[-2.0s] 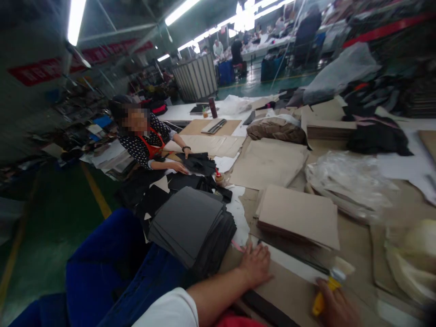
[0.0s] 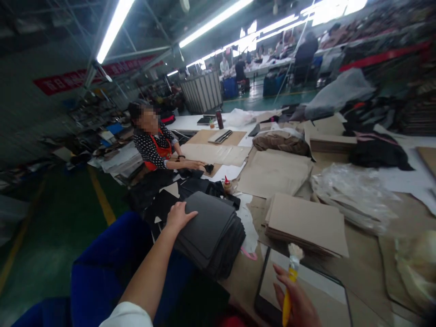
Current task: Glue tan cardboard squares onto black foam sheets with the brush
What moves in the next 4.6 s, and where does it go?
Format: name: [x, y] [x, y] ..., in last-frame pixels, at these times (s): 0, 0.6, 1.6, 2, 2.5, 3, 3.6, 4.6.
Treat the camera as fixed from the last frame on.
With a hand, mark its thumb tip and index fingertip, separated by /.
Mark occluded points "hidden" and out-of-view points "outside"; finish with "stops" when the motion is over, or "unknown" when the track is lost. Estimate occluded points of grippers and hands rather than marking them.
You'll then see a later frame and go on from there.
yellow-handled glue brush: [292, 280] [273, 272] [290, 286] [286, 281] [304, 284] [330, 297] [351, 308] [321, 288]
black foam sheet: [204, 223] [200, 221] [200, 222] [198, 225] [247, 271] outside [295, 295] [301, 300]
left hand: [195, 209]/[185, 201] [194, 212]/[201, 198] [204, 215]/[211, 198] [213, 217]/[218, 199] [263, 268]/[252, 251] [275, 296]/[270, 290] [271, 277]/[262, 277] outside/[299, 316]
right hand: [277, 288]/[274, 274] [265, 280]/[259, 268] [276, 294]/[273, 281] [272, 292]/[269, 277] [278, 289]/[285, 274] unknown

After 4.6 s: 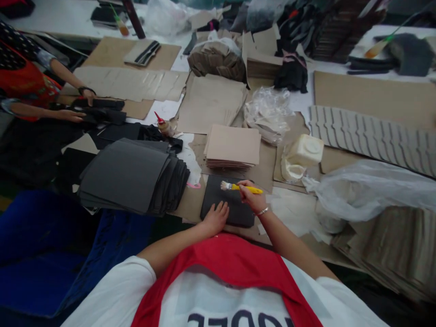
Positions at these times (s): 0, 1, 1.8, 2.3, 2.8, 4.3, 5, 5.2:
yellow-handled glue brush: [241, 188] [249, 184] [254, 149] [257, 125] [278, 145] [271, 204] [261, 195] [259, 195]
tan cardboard square: [233, 144] [233, 144] [233, 144] [233, 144] [233, 144] [235, 202] [230, 195] [228, 195]
left hand: [225, 219]/[229, 209] [225, 221]/[229, 214] [241, 175]/[242, 156] [242, 177]/[242, 157] [240, 161]/[241, 155] [212, 198]/[210, 204] [209, 192]/[205, 200] [210, 193]/[205, 200]
right hand: [240, 184]/[237, 185] [248, 181]/[246, 184] unknown

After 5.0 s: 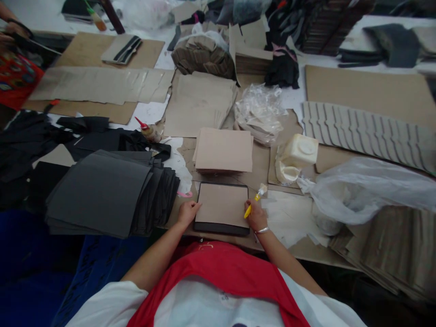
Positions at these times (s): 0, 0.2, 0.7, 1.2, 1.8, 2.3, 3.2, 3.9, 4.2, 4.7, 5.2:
yellow-handled glue brush: [255, 202] [253, 202] [251, 201] [251, 199] [264, 195] [229, 195] [285, 204] [272, 203] [272, 205] [276, 206] [278, 197]
white strip: hidden hidden hidden hidden hidden hidden hidden hidden hidden [256, 205] [241, 202]
left hand: [199, 203]/[196, 211] [201, 204]/[197, 211] [202, 203]/[197, 211] [200, 203]/[195, 209] [202, 205]/[201, 201] [221, 225]/[222, 208] [235, 222]/[242, 214] [237, 224]/[243, 217] [240, 213]/[244, 207] [246, 218]/[248, 200] [226, 211]/[221, 212]
right hand: [245, 205]/[245, 203] [246, 205]/[246, 203] [246, 204]/[245, 203] [244, 205]/[244, 202] [249, 203]/[255, 199] [227, 190]/[225, 192] [274, 206]/[274, 201] [267, 207]/[265, 202] [263, 209]/[265, 203] [264, 208]/[267, 202] [263, 198]/[269, 195]

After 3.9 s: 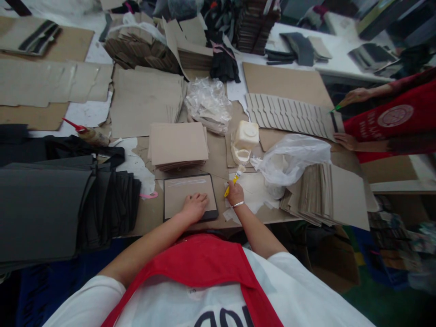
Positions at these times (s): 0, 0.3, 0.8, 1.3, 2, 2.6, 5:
yellow-handled glue brush: [233, 183] [233, 184] [234, 183] [232, 176] [213, 175] [224, 175] [223, 189]
black foam sheet: [37, 209] [37, 209] [37, 209] [37, 209] [37, 209] [37, 209] [187, 200]
white strip: hidden hidden [218, 187] [202, 187] [185, 181] [189, 181] hidden
left hand: [205, 208]/[209, 201] [205, 198]/[208, 191] [209, 201]/[210, 185] [190, 199]/[186, 201] [167, 183]/[166, 188] [169, 183]/[169, 177] [167, 201]/[165, 196]
right hand: [229, 188]/[228, 184] [226, 190]/[227, 184] [225, 188]/[227, 182] [221, 179]/[226, 175] [205, 181]/[206, 176] [212, 180]/[216, 174] [212, 194]/[216, 189]

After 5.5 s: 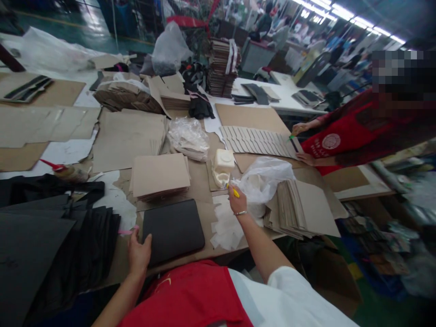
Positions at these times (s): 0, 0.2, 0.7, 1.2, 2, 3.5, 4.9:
yellow-handled glue brush: [232, 189] [226, 180] [232, 187] [221, 174] [168, 155] [191, 178] [200, 207]
tan cardboard square: [160, 174] [160, 174] [160, 174] [160, 174] [160, 174] [147, 164] [170, 225]
right hand: [228, 189]/[226, 185] [225, 181]/[223, 180] [228, 187]/[228, 185] [218, 171]/[219, 174] [163, 152]/[164, 155] [180, 180]/[183, 179] [192, 211]/[195, 210]

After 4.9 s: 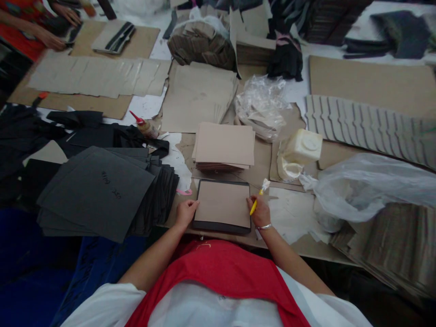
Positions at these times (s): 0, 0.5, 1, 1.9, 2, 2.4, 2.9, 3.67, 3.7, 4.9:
yellow-handled glue brush: [259, 197] [259, 197] [258, 196] [268, 197] [260, 195] [221, 190] [285, 207] [273, 231] [273, 231] [265, 193]
white strip: hidden hidden hidden hidden hidden hidden hidden [286, 232] [285, 232] [227, 195]
left hand: [198, 201]/[198, 206] [200, 202]/[198, 207] [199, 201]/[197, 206] [216, 214]/[217, 204] [220, 218]/[217, 204] [221, 218]/[219, 203] [229, 224]/[241, 221] [231, 226]/[242, 222] [231, 226]/[241, 222] [209, 195]/[207, 198]
right hand: [249, 199]/[251, 198] [248, 199]/[250, 197] [246, 199]/[248, 197] [257, 196]/[262, 188] [259, 193]/[254, 186] [219, 186]/[218, 187] [282, 203]/[278, 200] [270, 231]/[266, 227] [270, 232]/[266, 227] [253, 195]/[257, 191]

